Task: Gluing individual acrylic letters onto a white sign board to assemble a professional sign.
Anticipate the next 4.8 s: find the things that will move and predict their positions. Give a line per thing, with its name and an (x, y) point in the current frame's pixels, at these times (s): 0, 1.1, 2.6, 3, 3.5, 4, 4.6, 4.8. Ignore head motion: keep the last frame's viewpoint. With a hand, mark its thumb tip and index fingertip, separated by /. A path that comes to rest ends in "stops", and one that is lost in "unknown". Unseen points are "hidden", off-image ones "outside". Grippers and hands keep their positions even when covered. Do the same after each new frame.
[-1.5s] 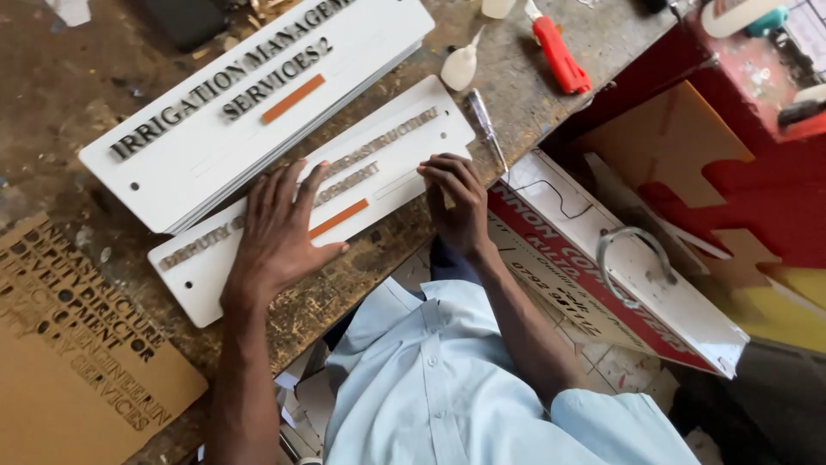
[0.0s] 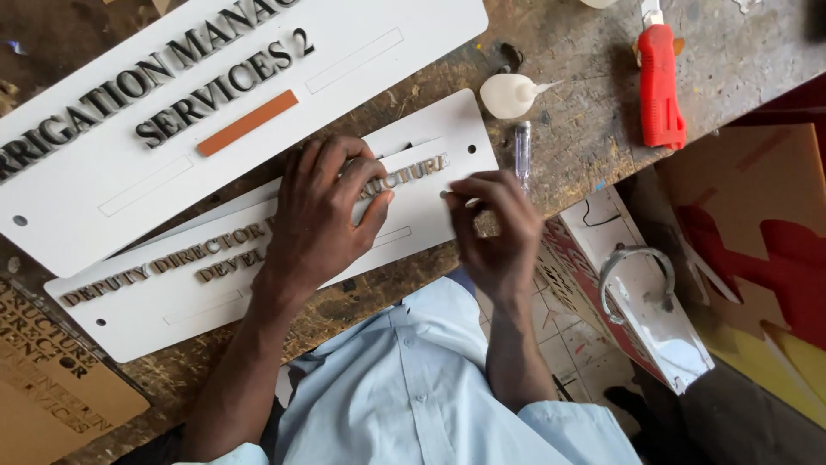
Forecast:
white sign board lettered DEPUTY DIRECTOR INFRASTRUCTURE DEVELOPMENT: (277, 240) (248, 257) (259, 260) stops
left hand: (384, 192)/(378, 179) (379, 199)/(353, 150) (385, 197)/(361, 148) (387, 204)/(364, 147) (386, 202)/(363, 152) (383, 202)/(362, 149) (374, 206)/(363, 150) (375, 206)/(362, 150)
right hand: (449, 196)/(450, 190) (388, 166)/(365, 162) (384, 178)/(390, 178) (393, 175)/(396, 185) (391, 179)/(391, 183) (389, 184)/(389, 181) (382, 189)/(382, 188) (382, 188)/(381, 188)

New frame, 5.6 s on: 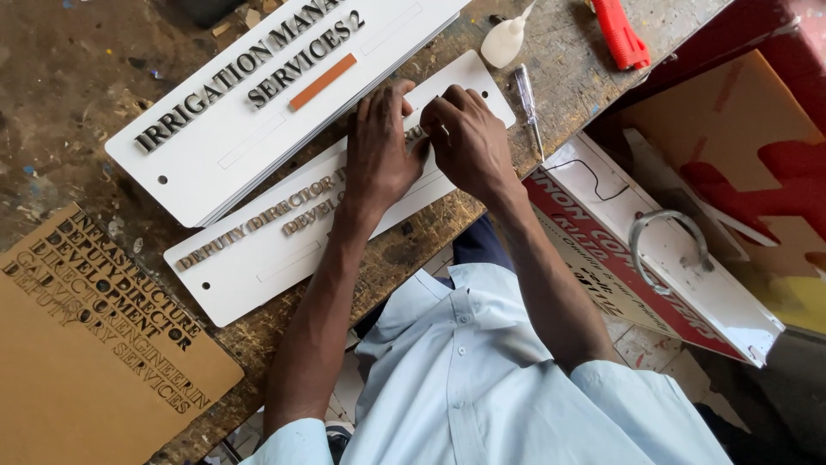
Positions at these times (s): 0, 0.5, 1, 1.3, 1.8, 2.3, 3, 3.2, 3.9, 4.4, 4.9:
left hand: (426, 135)/(411, 88) (430, 143)/(414, 95) (428, 144)/(420, 126) (424, 146)/(417, 123) (442, 158)/(425, 110) (475, 195)/(426, 100) stops
right hand: (433, 120)/(430, 126) (443, 114)/(442, 118) (551, 67)/(560, 27) (544, 60)/(563, 61) (549, 77)/(554, 70) (451, 123)/(451, 120) (448, 121)/(446, 121) (447, 121)/(447, 121) (446, 124)/(449, 125) (462, 122)/(464, 115) (444, 127)/(447, 123)

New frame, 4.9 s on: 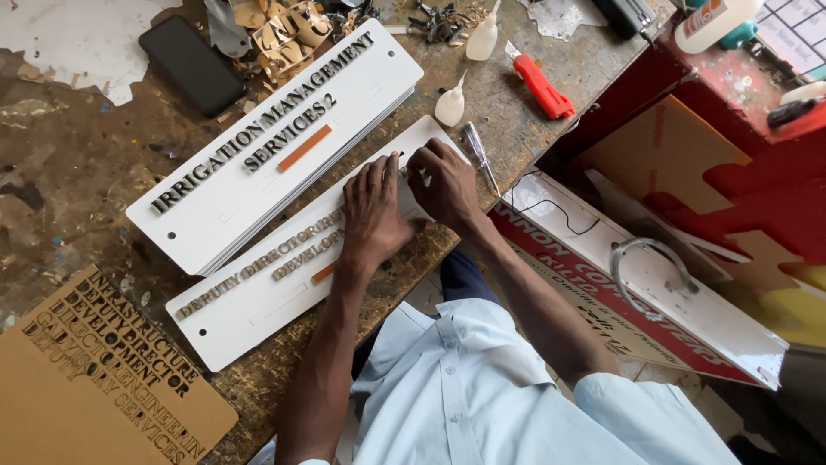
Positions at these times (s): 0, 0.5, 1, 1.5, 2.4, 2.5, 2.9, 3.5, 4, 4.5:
right hand: (411, 172)/(412, 168) (423, 146)/(423, 147) (489, 115)/(486, 110) (415, 157)/(420, 161) (416, 162)/(414, 162) (416, 161)/(413, 157) (475, 129)/(473, 118) (423, 159)/(419, 161) stops

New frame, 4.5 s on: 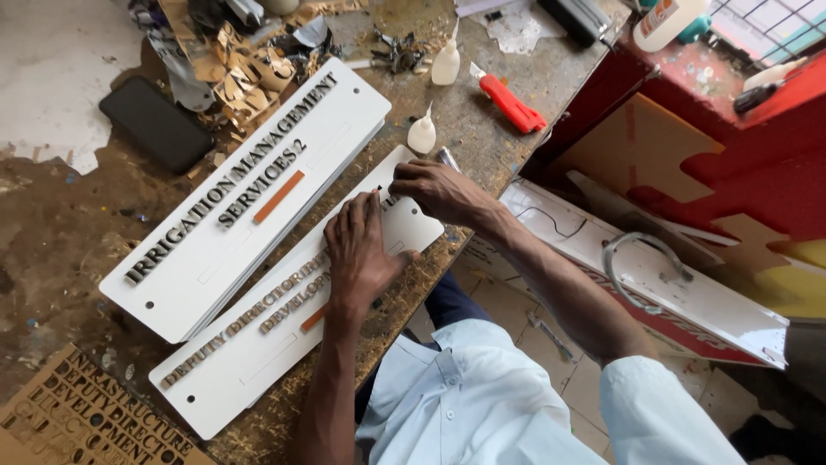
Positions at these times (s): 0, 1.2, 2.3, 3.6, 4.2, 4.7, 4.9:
right hand: (405, 192)/(396, 196) (404, 186)/(402, 180) (403, 187)/(397, 187) (407, 186)/(396, 184) (408, 192)/(400, 196) (413, 197)/(404, 190) (408, 196)/(398, 190)

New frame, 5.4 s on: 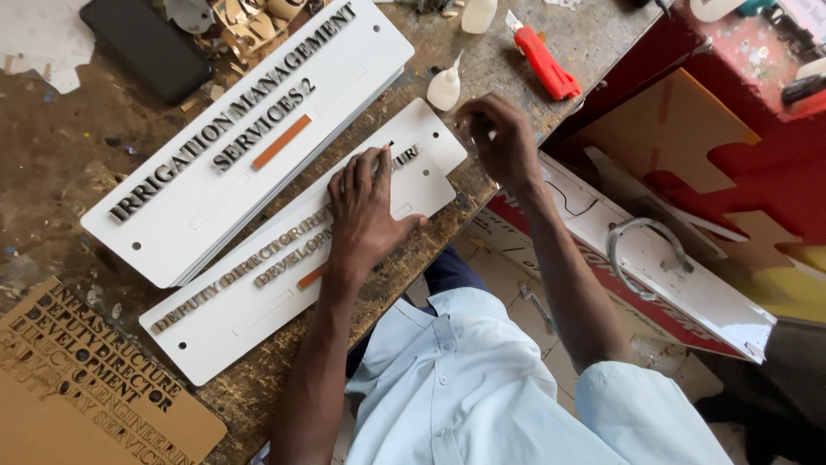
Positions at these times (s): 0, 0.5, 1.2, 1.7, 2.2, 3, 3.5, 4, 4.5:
left hand: (424, 221)/(386, 150) (424, 222)/(384, 149) (400, 253)/(350, 169) (392, 258)/(360, 177) (394, 261)/(352, 176) stops
right hand: (472, 117)/(460, 112) (513, 112)/(507, 103) (423, 157)/(419, 152) (408, 178)/(406, 175) (406, 176)/(394, 167) (395, 191)/(390, 186) (383, 179)/(376, 173) stops

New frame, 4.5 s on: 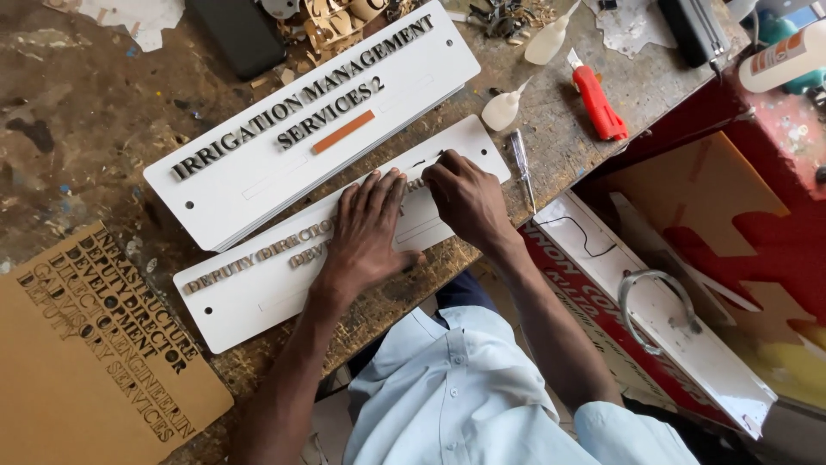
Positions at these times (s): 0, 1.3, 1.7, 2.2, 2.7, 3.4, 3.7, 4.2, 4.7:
right hand: (430, 186)/(427, 182) (435, 185)/(431, 179) (430, 187)/(424, 180) (435, 193)/(433, 184) (430, 190)/(427, 184) (429, 188)/(429, 181) (427, 189)/(424, 185) (425, 181)/(428, 180) (503, 155)/(503, 151)

